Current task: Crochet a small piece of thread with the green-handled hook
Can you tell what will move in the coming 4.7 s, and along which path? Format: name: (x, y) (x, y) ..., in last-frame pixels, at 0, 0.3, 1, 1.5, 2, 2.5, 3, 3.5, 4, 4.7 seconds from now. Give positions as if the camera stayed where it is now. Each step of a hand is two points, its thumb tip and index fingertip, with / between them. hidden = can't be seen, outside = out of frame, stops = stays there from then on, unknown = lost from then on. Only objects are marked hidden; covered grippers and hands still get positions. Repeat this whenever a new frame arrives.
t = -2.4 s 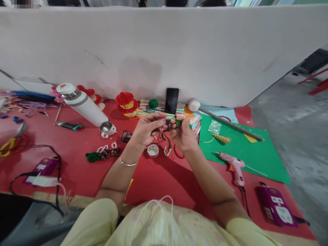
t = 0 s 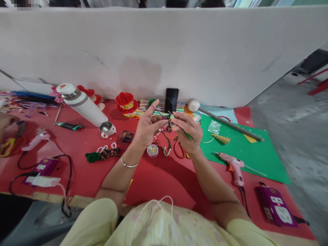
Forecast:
green-handled crochet hook: (186, 133) (185, 133) (190, 128) (184, 135) (188, 129) (188, 125) (193, 126) (193, 128) (193, 130) (180, 141)
left hand: (170, 122)/(160, 99) (173, 127)/(161, 100) (174, 122)/(152, 96) (172, 121)/(150, 99) (173, 124)/(151, 98) (173, 126)/(160, 101) (169, 130)/(167, 107) (169, 128)/(167, 108) (169, 129)/(164, 106) (168, 123)/(161, 102)
right hand: (172, 128)/(172, 121) (171, 129)/(170, 121) (181, 122)/(177, 119) (172, 130)/(171, 125) (173, 127)/(170, 123) (186, 122)/(178, 117) (188, 123)/(181, 124) (183, 127)/(179, 128) (178, 127)/(175, 128) (165, 135)/(165, 128)

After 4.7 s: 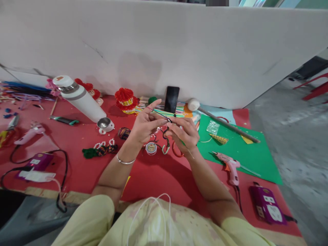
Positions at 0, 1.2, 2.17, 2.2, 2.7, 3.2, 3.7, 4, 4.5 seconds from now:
green-handled crochet hook: (180, 139) (193, 130) (185, 136) (185, 135) (185, 130) (179, 135) (185, 131) (190, 133) (194, 134)
left hand: (169, 121)/(162, 99) (166, 129)/(168, 110) (173, 127)/(171, 108) (173, 126)/(170, 107) (173, 124)/(161, 100) (171, 121)/(156, 98) (170, 124)/(164, 103) (169, 126)/(164, 104) (168, 129)/(168, 110)
right hand: (165, 133)/(166, 126) (180, 128)/(173, 131) (169, 134)/(170, 125) (170, 133)/(171, 124) (174, 127)/(171, 119) (167, 128)/(165, 122) (174, 136)/(171, 126) (176, 138)/(172, 128) (181, 137)/(173, 132)

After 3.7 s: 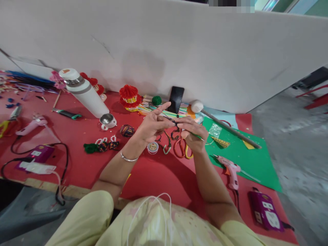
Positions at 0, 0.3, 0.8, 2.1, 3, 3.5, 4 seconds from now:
green-handled crochet hook: (192, 133) (196, 135) (201, 135) (193, 131) (194, 129) (187, 136) (194, 132)
left hand: (176, 125)/(169, 102) (175, 126)/(170, 104) (174, 130)/(174, 110) (176, 121)/(175, 105) (177, 121)/(173, 106) (178, 123)/(174, 108) (172, 125)/(174, 114)
right hand: (180, 137)/(177, 126) (182, 139)/(178, 129) (187, 138)/(179, 133) (181, 133)/(180, 122) (186, 128)/(180, 122) (174, 128)/(174, 123) (179, 135)/(179, 125)

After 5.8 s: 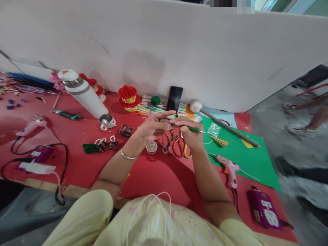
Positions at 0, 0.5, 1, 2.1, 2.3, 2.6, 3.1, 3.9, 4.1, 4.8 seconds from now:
left hand: (172, 128)/(176, 113) (177, 127)/(174, 111) (178, 123)/(175, 109) (175, 122)/(171, 105) (173, 121)/(172, 107) (176, 124)/(171, 107) (171, 123)/(172, 109) (174, 128)/(175, 115) (176, 126)/(172, 115) (174, 127)/(176, 117)
right hand: (180, 129)/(175, 124) (177, 130)/(174, 126) (178, 128)/(174, 124) (176, 127)/(175, 120) (177, 126)/(176, 119) (175, 126)/(173, 121) (179, 128)/(178, 122) (179, 131)/(175, 125) (173, 129)/(170, 124) (182, 127)/(176, 125)

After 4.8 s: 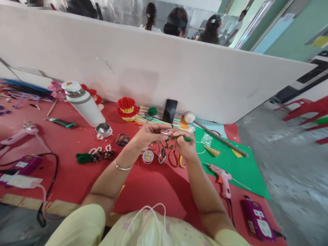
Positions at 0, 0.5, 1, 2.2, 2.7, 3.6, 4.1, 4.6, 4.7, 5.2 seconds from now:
green-handled crochet hook: (185, 139) (186, 138) (187, 137) (189, 137) (190, 138) (185, 142) (180, 143) (181, 144) (182, 145) (187, 140)
multicolored yarn crochet piece: (167, 140) (165, 139) (167, 137) (168, 138) (167, 137) (164, 135) (165, 134) (165, 135) (165, 136) (168, 140)
left hand: (171, 137)/(172, 128) (169, 135)/(170, 130) (167, 135)/(169, 130) (166, 134)/(169, 130) (166, 133)/(168, 129) (164, 131)/(165, 129) (167, 130)/(165, 121) (164, 133)/(165, 124) (165, 134)/(165, 125) (167, 137)/(168, 131)
right hand: (178, 137)/(172, 135) (178, 138)/(173, 136) (181, 136)/(176, 134) (182, 136)/(177, 136) (181, 134)/(176, 135) (173, 137)/(169, 136) (170, 139)/(167, 135) (170, 144)/(168, 138) (171, 144)/(167, 139) (178, 140)/(172, 139)

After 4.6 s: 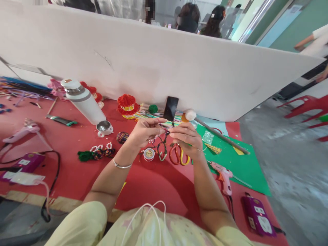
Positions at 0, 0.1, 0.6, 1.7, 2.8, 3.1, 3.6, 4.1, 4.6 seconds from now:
green-handled crochet hook: (182, 141) (183, 142) (188, 138) (184, 141) (177, 143) (186, 139) (191, 141) (195, 143) (183, 139)
multicolored yarn crochet piece: (167, 133) (166, 133) (169, 138) (168, 132) (167, 132) (168, 133) (166, 135) (165, 145) (169, 130)
left hand: (165, 131)/(166, 121) (166, 132)/(166, 123) (169, 135)/(170, 129) (168, 128)/(167, 119) (170, 130)/(168, 118) (168, 132)/(169, 125) (166, 133)/(168, 128) (164, 144)/(167, 141) (170, 131)/(170, 120)
right hand: (171, 141)/(170, 135) (172, 142)/(169, 137) (180, 138)/(173, 136) (172, 138)/(171, 132) (169, 137)/(169, 131) (175, 140)/(172, 133) (178, 142)/(175, 136) (185, 147)/(180, 146) (171, 136)/(168, 130)

